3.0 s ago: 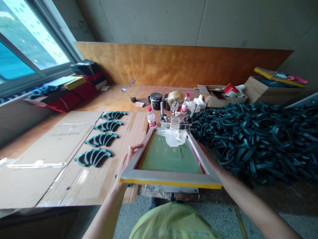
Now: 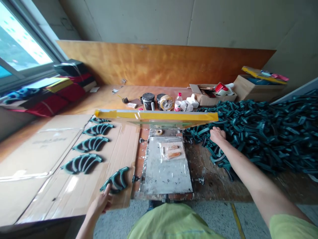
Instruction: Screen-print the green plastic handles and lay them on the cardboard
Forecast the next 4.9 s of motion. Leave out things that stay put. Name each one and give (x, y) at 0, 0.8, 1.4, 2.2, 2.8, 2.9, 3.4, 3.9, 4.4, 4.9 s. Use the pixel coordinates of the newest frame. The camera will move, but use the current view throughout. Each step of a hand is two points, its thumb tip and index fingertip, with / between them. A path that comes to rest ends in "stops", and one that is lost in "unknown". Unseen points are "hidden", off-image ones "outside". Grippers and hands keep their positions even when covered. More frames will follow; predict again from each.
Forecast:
screen-printing frame: (160, 121) (162, 156) (163, 165) (160, 166) (162, 120) (162, 120) (162, 120) (162, 120) (162, 120) (160, 166)
small squeegee: hidden (167, 124) (167, 149) (167, 127) hidden hidden hidden hidden hidden (167, 127)
green plastic handle: hidden hidden hidden hidden (168, 150) (168, 148) (98, 198) (108, 195) (103, 196) (99, 196)
left hand: (114, 185)/(109, 198) (121, 147)/(131, 148) (139, 167)/(139, 162) (132, 161)/(135, 156) (135, 140)/(143, 139) (143, 146)/(150, 147) (105, 192)/(109, 197) (111, 163)/(114, 172) (116, 120)/(128, 129) (131, 162)/(135, 158)

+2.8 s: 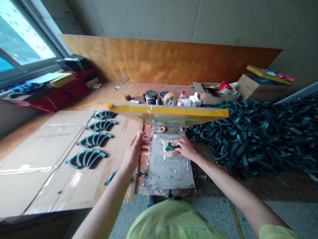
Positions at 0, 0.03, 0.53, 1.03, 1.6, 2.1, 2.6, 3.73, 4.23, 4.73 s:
screen-printing frame: (169, 116) (169, 116) (169, 116) (169, 116) (169, 116) (165, 162) (165, 162) (168, 139) (170, 117) (170, 117)
small squeegee: hidden hidden hidden hidden hidden (171, 125) (171, 140) (172, 120) stops
green plastic handle: (172, 147) (171, 145) (103, 192) (113, 189) (109, 189) (105, 189) stops
green plastic handle: hidden hidden hidden (176, 145) (170, 149) hidden hidden hidden (166, 148) (104, 198)
left hand: (142, 135)/(148, 136) (149, 142)/(154, 144) (109, 186)/(113, 191) (116, 158)/(118, 167) (124, 115)/(135, 124) (137, 157)/(140, 154) (143, 164)/(143, 159) (127, 132)/(137, 132) (156, 154)/(161, 157) (108, 196)/(111, 195)
right hand: (175, 151)/(176, 147) (173, 151)/(174, 149) (201, 138)/(198, 137) (183, 146)/(178, 144) (168, 155)/(165, 146) (185, 128)/(185, 123) (176, 142)/(173, 143) (187, 126)/(187, 124) (169, 156)/(170, 156) (207, 148)/(206, 149)

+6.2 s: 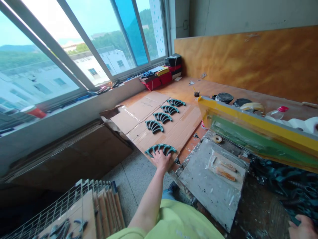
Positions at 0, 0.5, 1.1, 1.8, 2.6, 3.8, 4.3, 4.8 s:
screen-printing frame: (253, 131) (253, 131) (253, 131) (223, 169) (208, 172) (255, 132) stops
small squeegee: (248, 137) (248, 137) (248, 137) (248, 137) (235, 165) hidden hidden hidden
nested bunch of green handles: (167, 149) (148, 135) stops
green plastic handle: (159, 148) (143, 132) stops
green plastic handle: (154, 150) (140, 131) stops
green plastic handle: (149, 153) (136, 131) stops
green plastic handle: hidden hidden (219, 164) hidden hidden (223, 165) (176, 148) (174, 149)
left hand: (169, 154)/(163, 152) (148, 140)/(145, 138) (176, 134)/(175, 129) (194, 135)/(195, 139) (189, 154)/(189, 150) (201, 125)/(204, 129) (181, 147)/(176, 153) unknown

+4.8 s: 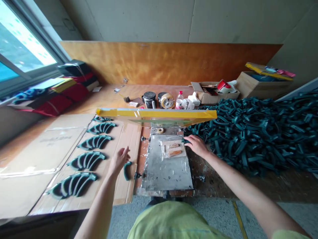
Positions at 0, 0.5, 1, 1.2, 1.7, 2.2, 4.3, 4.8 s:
screen-printing frame: (160, 118) (161, 119) (161, 158) (163, 163) (163, 162) (163, 163) (169, 118) (169, 118)
small squeegee: hidden hidden (166, 123) (166, 128) (169, 150) (167, 147) hidden hidden
green plastic handle: (186, 141) (169, 150) hidden hidden hidden hidden hidden (121, 171)
green plastic handle: hidden hidden hidden hidden hidden hidden (184, 143) (168, 149)
right hand: (188, 142)/(185, 139) (170, 152)/(166, 151) unknown

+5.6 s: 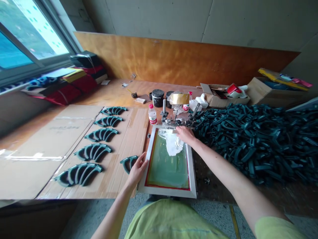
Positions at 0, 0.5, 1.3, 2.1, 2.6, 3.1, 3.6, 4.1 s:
screen-printing frame: (169, 161) (169, 161) (177, 132) (177, 117) (177, 117) (174, 149) (169, 160) (169, 160)
small squeegee: (176, 131) (177, 144) (177, 119) (177, 119) (177, 119) (177, 119) (175, 132) (175, 143)
green plastic handle: hidden hidden (178, 148) (118, 174) (120, 171) stops
left hand: (149, 160)/(146, 154) (148, 160)/(147, 156) (137, 123)/(147, 126) (121, 172)/(125, 177) (134, 142)/(134, 148) (136, 140)/(143, 140) (148, 160)/(146, 154) (148, 160)/(146, 156)
right hand: (178, 134)/(176, 132) (182, 147)/(178, 149) (194, 132)/(193, 132) (212, 157)/(209, 158) (183, 152)/(180, 150) (194, 138)/(190, 137) (175, 137)/(174, 136) (181, 144)/(176, 146)

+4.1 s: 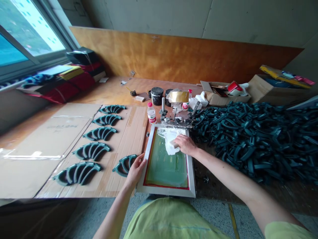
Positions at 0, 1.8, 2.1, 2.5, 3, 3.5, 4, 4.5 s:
screen-printing frame: (168, 160) (177, 117) (177, 117) (177, 117) (168, 161) (167, 161) (168, 161) (176, 124)
small squeegee: (174, 143) hidden hidden hidden (176, 127) (176, 148) (177, 141) (177, 114)
green plastic handle: hidden (112, 181) (122, 176) (118, 176) (112, 176) (112, 176) (112, 176) hidden
green plastic handle: hidden hidden (193, 142) (176, 148) hidden hidden hidden (177, 148)
left hand: (147, 159)/(145, 155) (117, 177)/(118, 184) (125, 159)/(125, 168) (131, 109)/(141, 119) (146, 159)/(143, 152) (147, 160)/(145, 154) (146, 159)/(144, 153) (134, 117)/(144, 122)
right hand: (180, 143)/(176, 145) (222, 141)/(219, 143) (196, 145)/(193, 143) (179, 150)/(174, 148) (183, 130)/(181, 121) (183, 148)/(178, 151) (178, 143)/(174, 140) unknown

